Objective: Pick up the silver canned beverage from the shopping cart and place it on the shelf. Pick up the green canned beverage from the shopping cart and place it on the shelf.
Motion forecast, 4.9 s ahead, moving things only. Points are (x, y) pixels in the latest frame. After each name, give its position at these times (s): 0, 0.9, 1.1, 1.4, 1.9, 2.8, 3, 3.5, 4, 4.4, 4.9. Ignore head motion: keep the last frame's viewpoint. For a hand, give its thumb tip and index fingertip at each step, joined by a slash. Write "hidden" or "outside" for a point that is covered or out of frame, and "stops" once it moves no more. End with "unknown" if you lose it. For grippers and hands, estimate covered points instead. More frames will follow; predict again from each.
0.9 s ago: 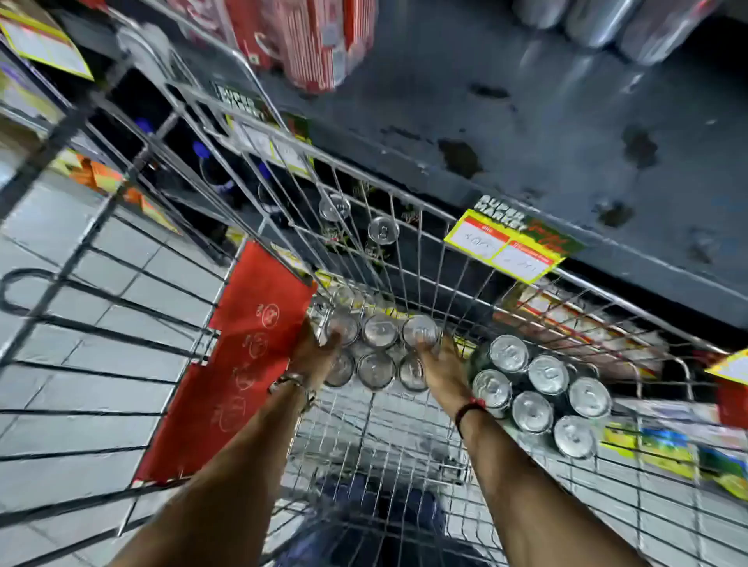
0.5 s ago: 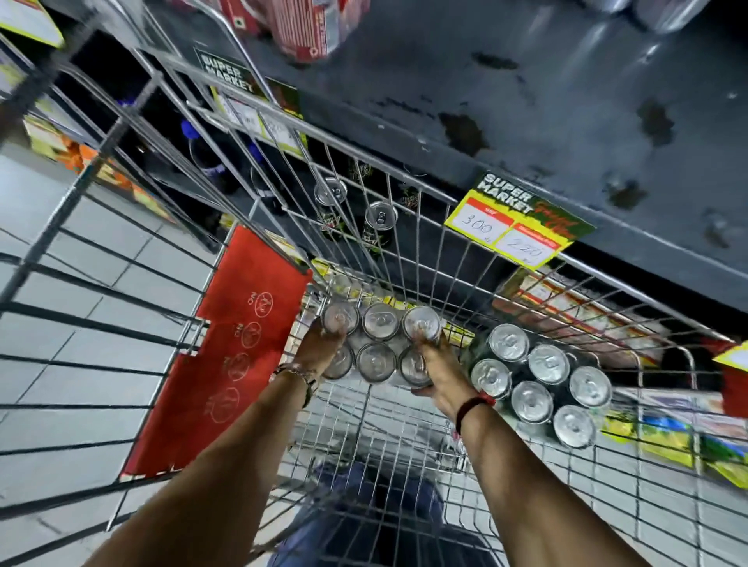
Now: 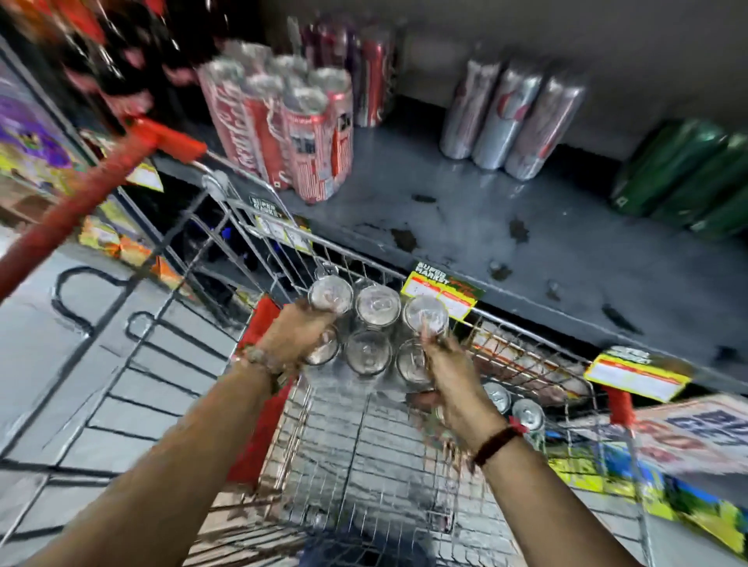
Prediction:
six-pack of silver Diet Coke cans: (372, 336) (465, 175) stops
six-pack of green cans: (514, 415) (514, 415) (514, 415) (514, 415) (488, 413) (531, 381) (612, 339) (711, 230) (733, 235) (675, 242) (726, 276)
left hand: (333, 306)/(331, 306) (445, 121)/(426, 131) (443, 114)/(431, 125) (439, 243)/(394, 220) (466, 396)/(447, 375) (502, 343)/(506, 337) (560, 305)/(573, 302) (659, 186)/(631, 197) outside/(669, 200) (610, 288)/(582, 244) (644, 329)/(619, 269)
right hand: (424, 324)/(431, 323) (539, 129)/(521, 149) (542, 126)/(526, 146) (548, 291)/(538, 286) (503, 410)/(541, 421) (560, 367)/(571, 358) (658, 321)/(662, 321) outside outside (665, 313)/(713, 287) (702, 348)/outside

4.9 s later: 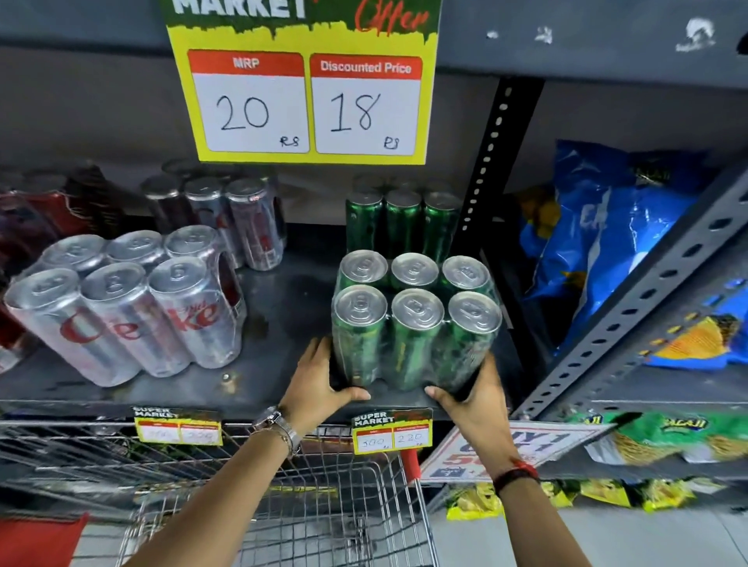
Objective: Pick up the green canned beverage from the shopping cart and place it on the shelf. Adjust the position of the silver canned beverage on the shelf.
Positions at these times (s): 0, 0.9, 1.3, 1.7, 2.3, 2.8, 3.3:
six-pack of silver Diet Coke cans: (129, 304) (129, 304) (129, 304) (129, 304) (163, 305) (174, 310) (177, 309)
left hand: (372, 391)/(342, 338) (366, 386)/(341, 346) (364, 385)/(339, 345) (188, 373)/(157, 353) (124, 377)/(98, 331) (133, 382)/(112, 336) (134, 384)/(115, 341)
right hand: (426, 388)/(463, 346) (425, 387)/(460, 349) (424, 389)/(462, 349) (312, 381)/(323, 373) (185, 370)/(232, 331) (189, 384)/(241, 345) (193, 385)/(239, 349)

